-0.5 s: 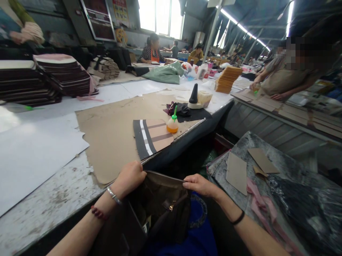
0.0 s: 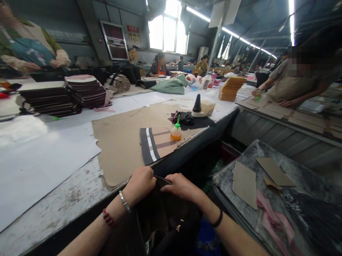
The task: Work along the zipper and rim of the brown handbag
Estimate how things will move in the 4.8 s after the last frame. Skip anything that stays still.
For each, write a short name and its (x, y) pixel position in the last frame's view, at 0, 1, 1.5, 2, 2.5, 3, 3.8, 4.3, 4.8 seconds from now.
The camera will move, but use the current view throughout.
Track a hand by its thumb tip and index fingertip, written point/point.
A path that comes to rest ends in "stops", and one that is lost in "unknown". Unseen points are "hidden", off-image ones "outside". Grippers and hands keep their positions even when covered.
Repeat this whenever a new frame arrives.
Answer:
brown handbag: (155, 222) (158, 211) (159, 208) (156, 209) (155, 210) (152, 212) (147, 215) stops
left hand: (151, 178)/(151, 184) (154, 171)/(155, 172) (155, 172)/(154, 175) (158, 182)/(157, 187) (154, 174)/(156, 178) (153, 173)/(154, 178) (153, 177)/(151, 186) (150, 174)/(151, 180) (150, 175)/(151, 180)
right hand: (162, 191)/(165, 190) (174, 179)/(171, 183) (168, 176)/(170, 183) (166, 176)/(166, 180) (167, 177)/(163, 177) (163, 180)/(163, 181) (161, 180)/(162, 182) (162, 180)/(163, 184) (161, 180)/(164, 185)

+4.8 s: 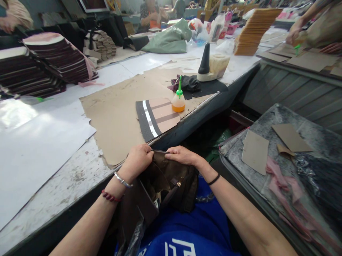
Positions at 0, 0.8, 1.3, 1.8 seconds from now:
right hand: (165, 157)/(169, 160) (164, 156)/(165, 160) (159, 158)/(161, 158) (156, 153)/(166, 158)

